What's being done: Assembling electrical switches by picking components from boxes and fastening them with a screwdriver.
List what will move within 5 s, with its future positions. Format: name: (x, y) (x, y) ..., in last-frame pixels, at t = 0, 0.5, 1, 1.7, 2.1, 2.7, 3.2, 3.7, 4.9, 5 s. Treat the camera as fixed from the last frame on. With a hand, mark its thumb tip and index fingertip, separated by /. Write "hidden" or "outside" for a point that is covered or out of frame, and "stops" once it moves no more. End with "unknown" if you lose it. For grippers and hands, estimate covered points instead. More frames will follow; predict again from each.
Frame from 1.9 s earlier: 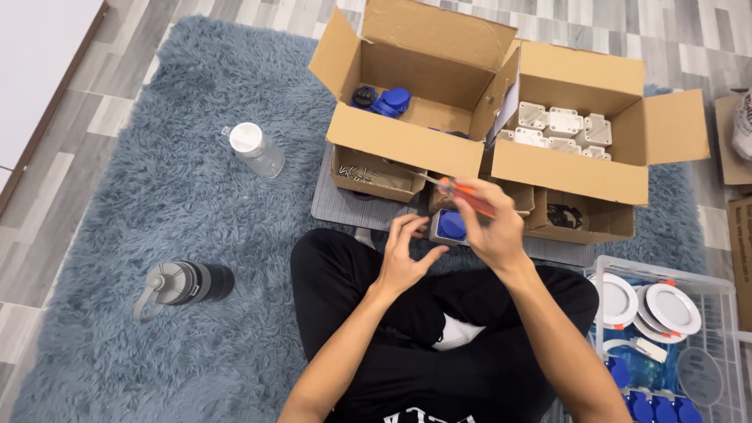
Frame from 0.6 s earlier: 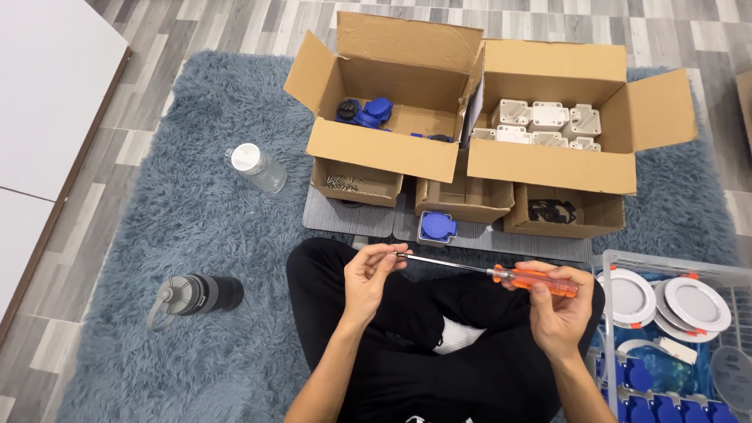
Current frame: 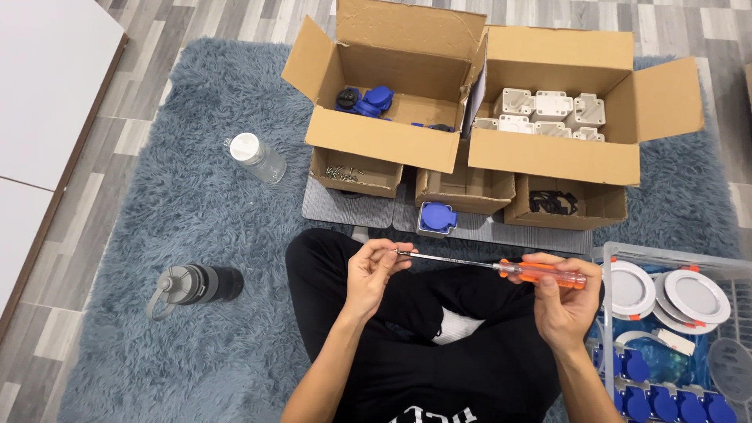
orange-handled screwdriver: (503, 268) (507, 267) (517, 251) (503, 167) (483, 164) (478, 170) (471, 170) stops
small metal screw: (403, 253) (406, 255) (411, 258) (450, 204) (452, 202) hidden hidden hidden hidden hidden
left hand: (395, 254)/(396, 247) (394, 253)/(399, 250) (405, 261)/(403, 261) (453, 235)/(444, 212) (450, 228)/(444, 211) (449, 231)/(443, 214) stops
right hand: (545, 280)/(564, 269) (545, 273)/(566, 267) (539, 261)/(577, 225) (509, 166)/(544, 120) (502, 168)/(502, 113) (455, 149)/(485, 116) (471, 178)/(460, 123) (454, 158)/(472, 116) (479, 183)/(462, 116) (468, 176)/(466, 119)

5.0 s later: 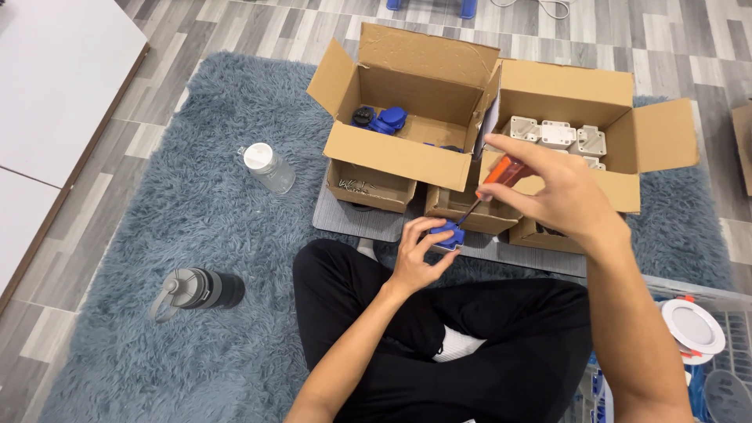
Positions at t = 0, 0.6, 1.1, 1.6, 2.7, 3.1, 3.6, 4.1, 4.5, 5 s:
orange-handled screwdriver: (489, 187) (491, 188) (490, 186) (488, 191) (482, 188) (481, 196) (493, 192) (431, 179) (423, 182) (430, 190)
right hand: (486, 192)/(489, 138) (503, 197)/(484, 138) (477, 180)/(491, 144) (503, 202)/(484, 143) (480, 199)/(480, 148) (481, 200)/(470, 158) (492, 190)/(519, 140) (439, 183)/(460, 165) (428, 188)/(445, 172) (436, 193)/(453, 173)

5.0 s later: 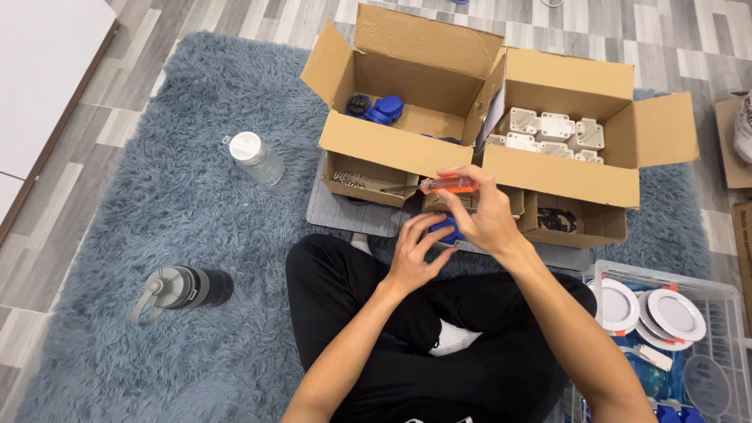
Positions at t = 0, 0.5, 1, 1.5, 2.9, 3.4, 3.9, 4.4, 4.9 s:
orange-handled screwdriver: (432, 186) (447, 184) (520, 229) (517, 265) (512, 276) (527, 272) (559, 249) (535, 219) (512, 220)
small metal screw: hidden (382, 183) (413, 211) (419, 250) (414, 268) (428, 284) (459, 276) (475, 237) (468, 240)
left hand: (456, 245)/(454, 226) (457, 245)/(454, 227) (405, 239)/(394, 209) (414, 259)/(419, 245) (405, 273)/(404, 267) (421, 286)/(420, 282) (458, 286)/(458, 269) (462, 254)/(454, 224) (460, 249)/(455, 228)
right hand: (438, 189)/(457, 169) (456, 190)/(478, 169) (556, 246)/(594, 235) (550, 280)/(579, 266) (542, 289)/(570, 272) (559, 276)/(585, 248) (589, 253)/(648, 216) (548, 222)/(595, 187) (525, 232)/(551, 188)

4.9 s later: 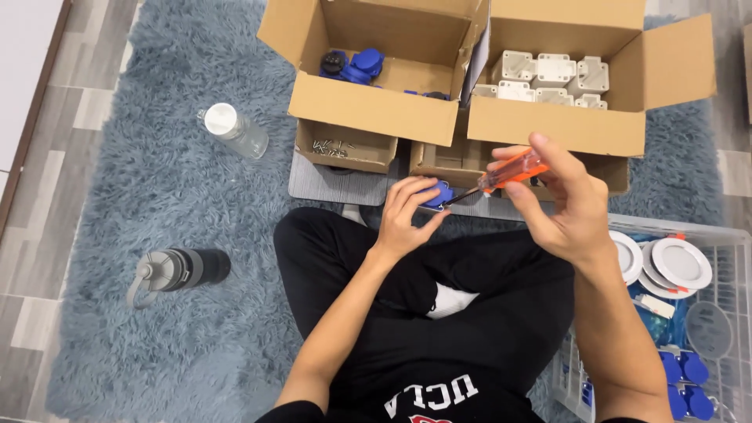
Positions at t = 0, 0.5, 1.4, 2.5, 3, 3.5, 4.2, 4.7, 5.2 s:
orange-handled screwdriver: (491, 180) (491, 184) (484, 180) (482, 180) (475, 185) (479, 179) (477, 178) (472, 189) (477, 182)
right hand: (507, 191)/(532, 139) (473, 171)/(516, 130) (465, 165)/(488, 128) (453, 169)/(487, 138) (451, 164)/(482, 135) (448, 165)/(481, 135) (460, 177)/(471, 139) (499, 205)/(466, 130) (456, 176)/(474, 143)

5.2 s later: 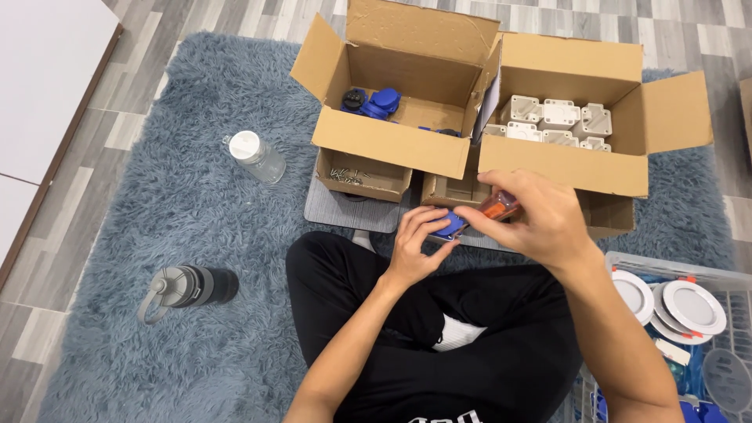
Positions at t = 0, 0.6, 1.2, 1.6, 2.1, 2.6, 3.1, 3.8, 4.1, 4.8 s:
orange-handled screwdriver: (488, 210) (483, 220) (480, 220) (481, 210) (462, 179) (414, 178) (448, 188) (484, 254) (483, 271) (488, 284)
small metal screw: hidden hidden hidden hidden hidden hidden (366, 171) (384, 238) (389, 258) (394, 272)
left hand: (456, 242)/(448, 221) (457, 242)/(449, 221) (458, 241)/(449, 221) (457, 241)/(449, 221) (459, 238)/(452, 221) (459, 241)/(453, 223) (453, 243)/(438, 221) (386, 244)/(389, 227) (386, 263)/(392, 253) (386, 276)/(386, 268)
right hand: (467, 204)/(485, 175) (505, 236)/(475, 185) (492, 233)/(470, 196) (482, 223)/(492, 179) (478, 192)/(515, 173) (423, 186)/(442, 170) (469, 199)/(496, 190) (514, 262)/(545, 254) (514, 285)/(543, 271) (518, 298)/(541, 282)

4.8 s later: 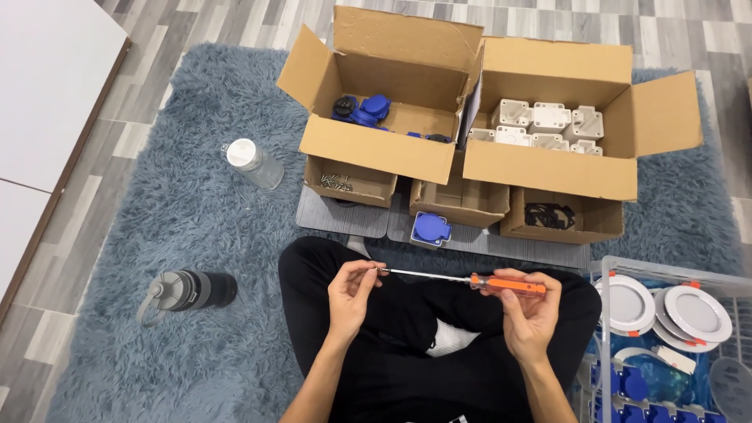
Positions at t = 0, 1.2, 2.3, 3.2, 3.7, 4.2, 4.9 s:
orange-handled screwdriver: (475, 281) (437, 285) (372, 211) (403, 196) (409, 197) (412, 202) (415, 204)
small metal screw: (382, 269) hidden (415, 240) hidden hidden hidden hidden
left hand: (374, 273)/(375, 265) (431, 300)/(427, 269) (383, 216)/(331, 181) (418, 194)/(408, 167) (423, 198)/(421, 168) (417, 206)/(425, 174) (422, 202)/(429, 171)
right hand: (504, 294)/(526, 278) (427, 294)/(443, 257) (427, 242)/(439, 222) stops

